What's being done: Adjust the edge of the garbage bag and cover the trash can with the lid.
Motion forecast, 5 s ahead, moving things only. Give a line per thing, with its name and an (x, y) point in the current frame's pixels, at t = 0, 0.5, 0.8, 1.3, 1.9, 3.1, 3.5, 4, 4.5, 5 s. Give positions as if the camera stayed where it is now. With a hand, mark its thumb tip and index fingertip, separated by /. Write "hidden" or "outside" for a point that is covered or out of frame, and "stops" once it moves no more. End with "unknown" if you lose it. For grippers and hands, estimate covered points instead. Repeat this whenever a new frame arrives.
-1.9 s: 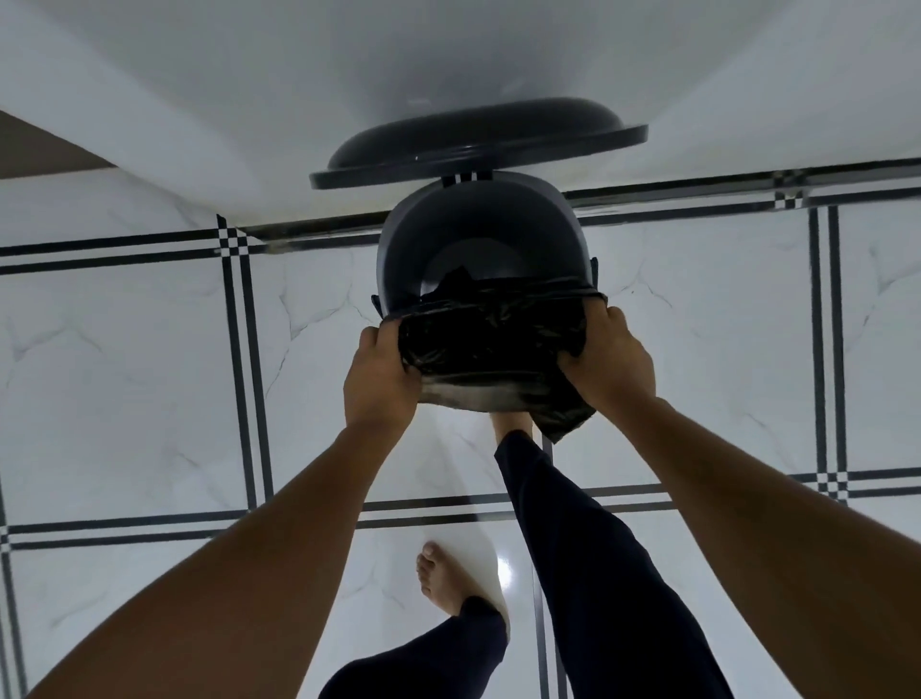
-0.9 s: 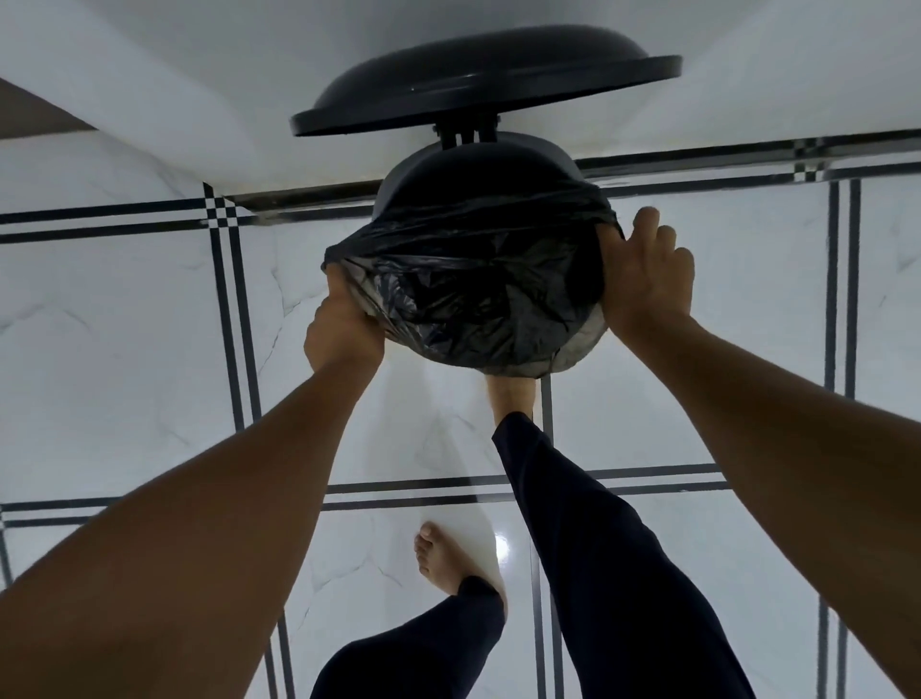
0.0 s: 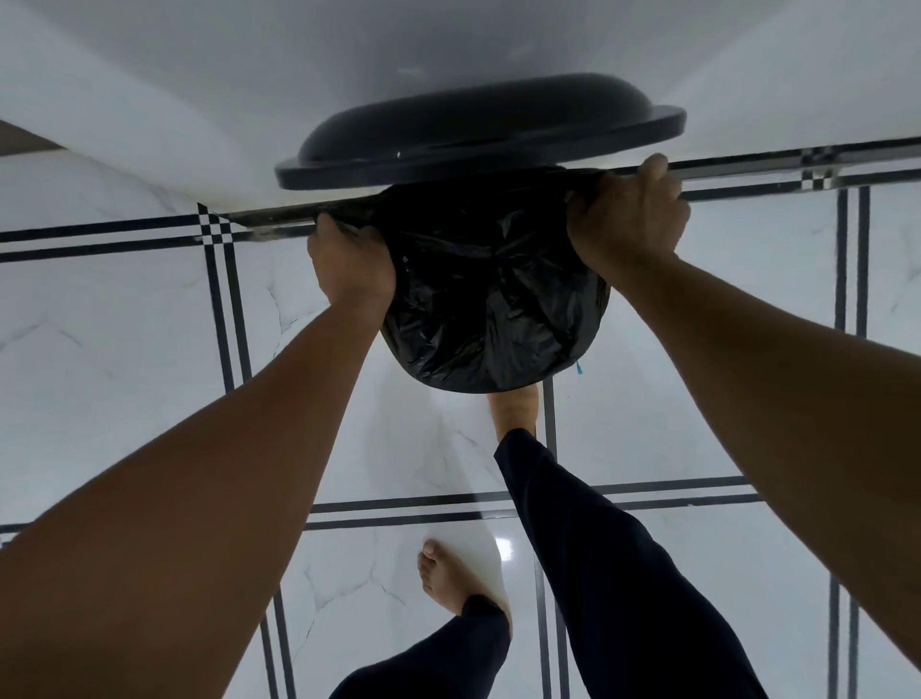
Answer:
black garbage bag: (489, 281) (481, 277) (482, 276) (484, 276) (484, 262) (473, 256) (463, 253) (464, 258) (466, 256) (475, 268)
left hand: (359, 235)/(354, 230) (388, 207)/(390, 195) (390, 176)/(402, 209) (390, 170)/(390, 209) (452, 306)/(439, 275) (464, 317)/(459, 271) (501, 284)/(488, 283) (511, 310)/(490, 298) (522, 307)/(506, 286) (432, 340)/(427, 299)
right hand: (586, 188)/(600, 194) (544, 195)/(553, 156) (538, 166)/(552, 159) (552, 134)/(545, 163) (529, 286)/(524, 248) (521, 253)/(526, 182) (526, 256)/(525, 183) (529, 249)/(523, 182) (532, 252)/(524, 184) (531, 264)/(557, 187)

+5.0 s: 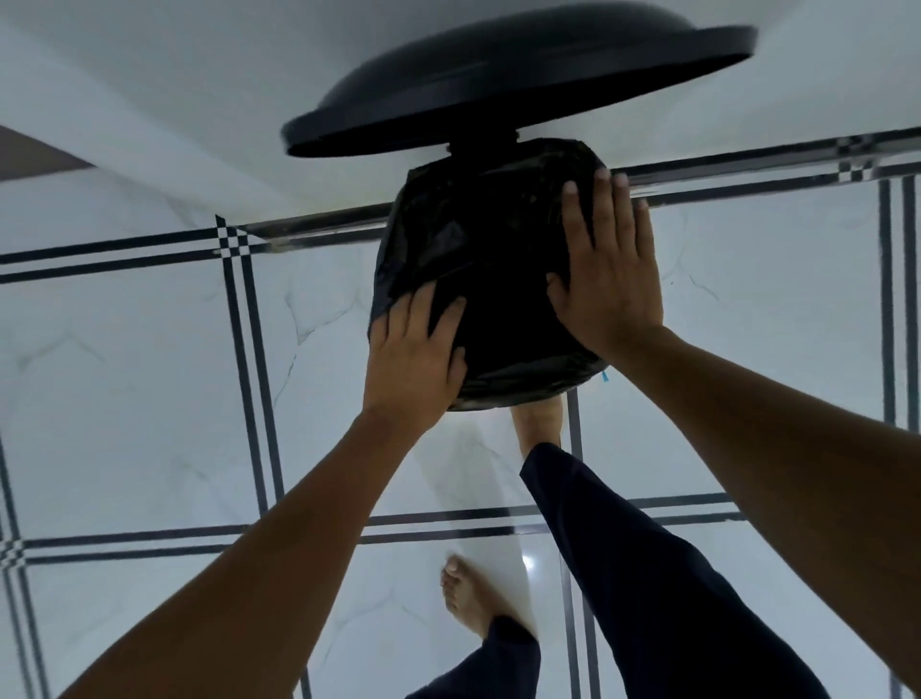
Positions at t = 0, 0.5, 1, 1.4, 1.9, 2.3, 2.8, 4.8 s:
black garbage bag: (497, 271) (502, 274) (503, 274) (513, 285) (504, 276) (506, 274) (504, 288) (511, 278)
left hand: (453, 347)/(447, 305) (382, 247)/(385, 250) (393, 183)/(401, 213) (418, 159)/(426, 204) (360, 184)/(371, 197) (356, 247)/(390, 271) (389, 341)/(412, 341) (403, 354)/(416, 352)
right hand: (557, 265)/(583, 183) (561, 176)/(589, 183) (558, 142)/(560, 160) (577, 134)/(578, 170) (616, 136)/(616, 155) (614, 139)/(614, 158) (643, 239)/(635, 264) (643, 312)/(617, 312)

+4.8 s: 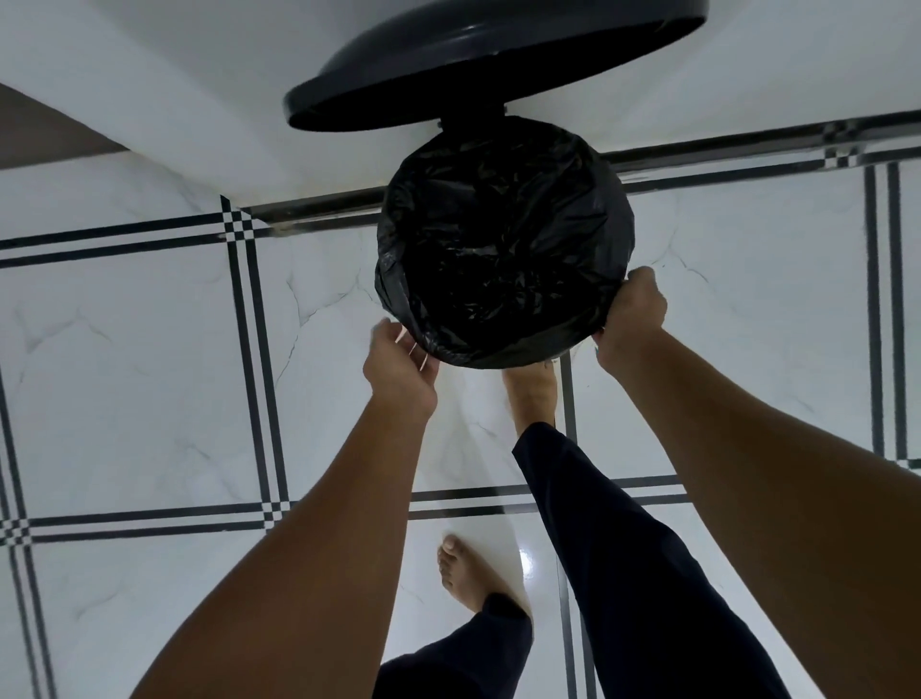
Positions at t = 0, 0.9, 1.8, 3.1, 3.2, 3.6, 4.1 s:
black garbage bag: (504, 245) (497, 243) (504, 247) (477, 221) (477, 221) (477, 221) hidden
dark gray trash can lid: (497, 55) (497, 55) (497, 55) (497, 55) (497, 55) outside (509, 228)
left hand: (401, 322)/(414, 321) (380, 226)/(391, 240) (442, 177)/(429, 172) (472, 303)/(481, 289) (461, 298)/(470, 271) (441, 70)/(415, 29) (490, 220)/(471, 164)
right hand: (631, 281)/(607, 281) (571, 148)/(592, 160) (548, 128)/(571, 105) (514, 245)/(507, 174) (519, 236)/(513, 165) (556, 82)/outside (534, 236)/(544, 167)

